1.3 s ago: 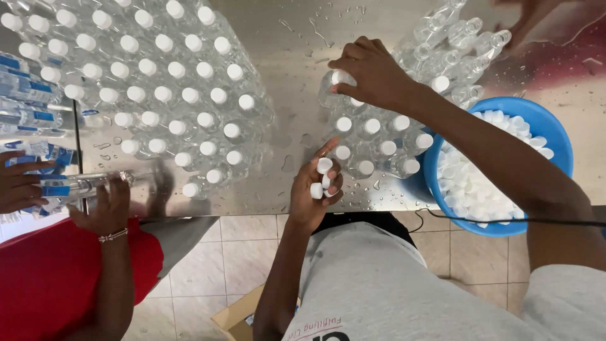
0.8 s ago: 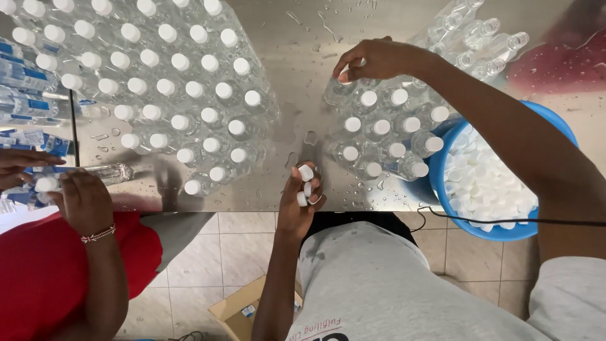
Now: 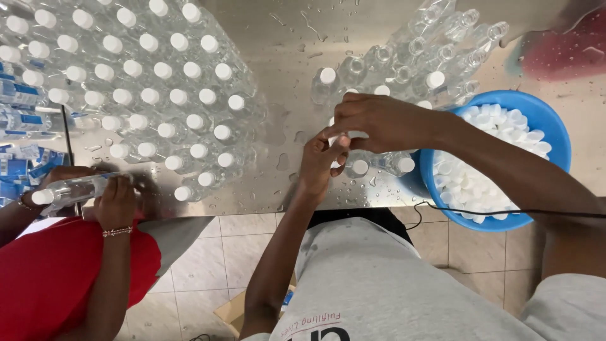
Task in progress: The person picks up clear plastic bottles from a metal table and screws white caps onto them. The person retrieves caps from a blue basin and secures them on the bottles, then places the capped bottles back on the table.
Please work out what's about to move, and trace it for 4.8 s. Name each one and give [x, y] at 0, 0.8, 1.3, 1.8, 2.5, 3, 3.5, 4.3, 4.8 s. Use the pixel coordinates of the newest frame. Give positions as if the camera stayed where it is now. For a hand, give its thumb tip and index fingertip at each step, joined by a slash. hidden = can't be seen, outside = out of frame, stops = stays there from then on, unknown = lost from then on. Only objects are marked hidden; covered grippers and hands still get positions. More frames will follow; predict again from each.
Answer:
white bottle cap: [336, 140] [357, 65] stops
white bottle cap: hidden hidden [344, 155] [388, 49] [383, 53] [388, 50] stops
white bottle cap: hidden hidden hidden hidden [324, 167] [373, 154] [406, 72] [404, 66] [402, 68]
white bottle cap: hidden hidden hidden hidden hidden hidden [349, 177] [365, 173] [405, 180]
handful of white bottle caps: [335, 163] [305, 182] [334, 173] [333, 177] [325, 185] hidden hidden hidden hidden
left hand: [343, 134]/[346, 134] [304, 171]/[309, 160] [345, 151]/[346, 148] [332, 156]/[341, 154] [319, 159]/[338, 159] [368, 156]/[360, 131] [353, 175]/[357, 156] [363, 174]/[367, 162] [400, 183]/[391, 158]
right hand: [344, 149]/[334, 132] [352, 70]/[350, 66] [359, 143]/[342, 117] [389, 59]/[381, 42] [377, 56]/[374, 52] [381, 170]/[372, 142] [401, 84]/[400, 66] [396, 71]/[398, 60] [409, 196]/[407, 176]

